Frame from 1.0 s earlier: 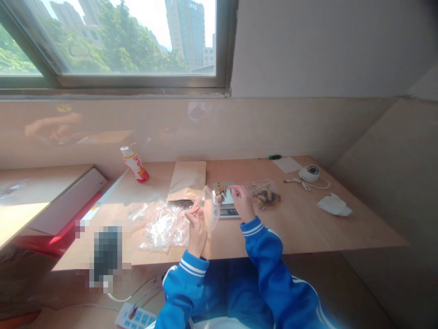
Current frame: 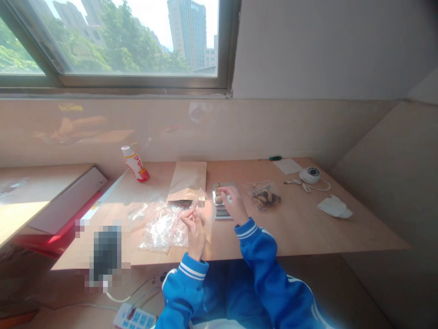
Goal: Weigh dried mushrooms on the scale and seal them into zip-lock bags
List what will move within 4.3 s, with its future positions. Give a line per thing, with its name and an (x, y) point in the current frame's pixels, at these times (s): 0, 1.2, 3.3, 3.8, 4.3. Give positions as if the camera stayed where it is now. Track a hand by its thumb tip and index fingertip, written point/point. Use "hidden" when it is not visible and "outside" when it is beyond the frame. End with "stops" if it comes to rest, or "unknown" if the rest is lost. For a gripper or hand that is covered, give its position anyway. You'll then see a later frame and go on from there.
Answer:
clear zip-lock bag with red seal: (204, 211) (202, 217) hidden (206, 217) (216, 224)
bunch of tan and dark dried mushrooms: (220, 196) (203, 220) hidden (208, 216) (220, 226)
right hand: (222, 195)/(217, 193) (221, 196)/(219, 193) (212, 199)/(209, 198) (218, 201)/(208, 196) (224, 199)/(225, 200)

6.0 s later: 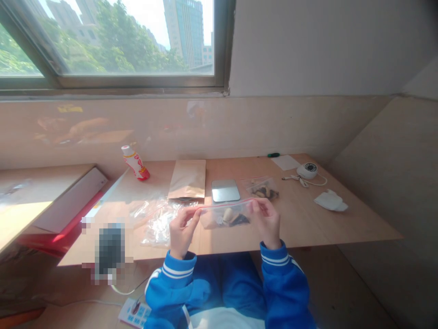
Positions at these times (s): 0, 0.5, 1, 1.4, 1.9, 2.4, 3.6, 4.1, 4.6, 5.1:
clear zip-lock bag with red seal: (225, 215) (226, 217) (227, 218) (224, 216) (225, 219) (223, 218) (222, 221) (222, 224) stops
bunch of tan and dark dried mushrooms: (230, 218) (229, 221) (230, 223) (225, 219) (228, 224) (228, 221) (225, 223) (226, 226) stops
left hand: (200, 212)/(201, 211) (198, 208)/(198, 211) (199, 208)/(199, 211) (200, 208)/(201, 210) (200, 211)/(200, 211) (199, 211)/(200, 211) (206, 217)/(209, 215) (206, 217)/(205, 219) (210, 218)/(209, 216) (207, 215)/(206, 218)
right hand: (252, 201)/(250, 203) (255, 202)/(251, 204) (256, 202)/(253, 205) (245, 204)/(241, 201) (247, 205)/(245, 208) (247, 205)/(245, 208) (237, 210)/(234, 208) (235, 213)/(235, 216) (233, 216)/(228, 212) (230, 218)/(227, 218)

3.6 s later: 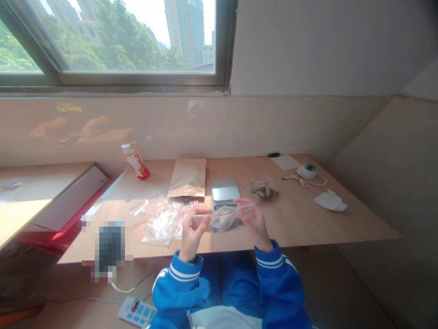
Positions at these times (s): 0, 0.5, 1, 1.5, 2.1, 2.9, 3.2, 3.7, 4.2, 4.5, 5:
clear zip-lock bag with red seal: (223, 219) (223, 222) (222, 222) (220, 223) (221, 221) (224, 220) (225, 222) (224, 220) (227, 219) (228, 220) (259, 205)
bunch of tan and dark dried mushrooms: (226, 221) (226, 225) (225, 225) (223, 225) (223, 224) (226, 224) (227, 224) (226, 224) (229, 224) (232, 226) (263, 210)
left hand: (207, 215)/(210, 213) (206, 215)/(206, 217) (210, 217)/(209, 215) (208, 214)/(207, 216) (211, 214)/(209, 208) (220, 216)/(217, 205) (223, 214)/(221, 215) (223, 212)/(221, 208) (221, 211)/(221, 211) (219, 207)/(221, 215) (203, 208)/(209, 210)
right hand: (238, 209)/(235, 206) (236, 212)/(235, 215) (234, 215)/(229, 211) (231, 216)/(227, 217) (229, 212)/(229, 215) (229, 215)/(226, 212) (229, 212)/(229, 214) (228, 209)/(228, 211) (247, 204)/(227, 208) (253, 202)/(237, 212) (271, 184)/(266, 196)

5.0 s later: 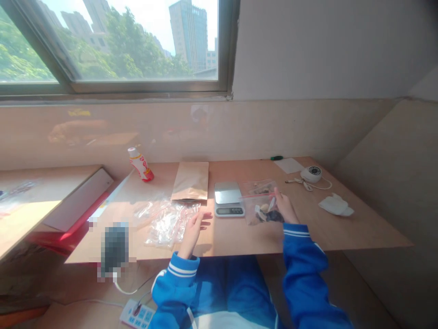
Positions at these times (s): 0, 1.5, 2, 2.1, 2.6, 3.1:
clear zip-lock bag with red seal: (261, 208) (270, 200) stops
brown kraft paper pouch: (190, 183) (193, 190) stops
bunch of tan and dark dried mushrooms: (266, 214) (271, 202) stops
left hand: (205, 211)/(211, 213) (185, 189)/(187, 184) (192, 201)/(194, 195) (192, 202)/(194, 195) (193, 200)/(194, 193) (194, 196)/(195, 190)
right hand: (274, 187)/(269, 199) (191, 211)/(189, 211) unknown

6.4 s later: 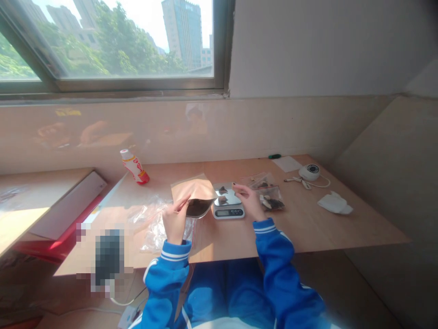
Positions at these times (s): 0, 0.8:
right hand: (237, 194)/(233, 187) (232, 187)/(230, 186)

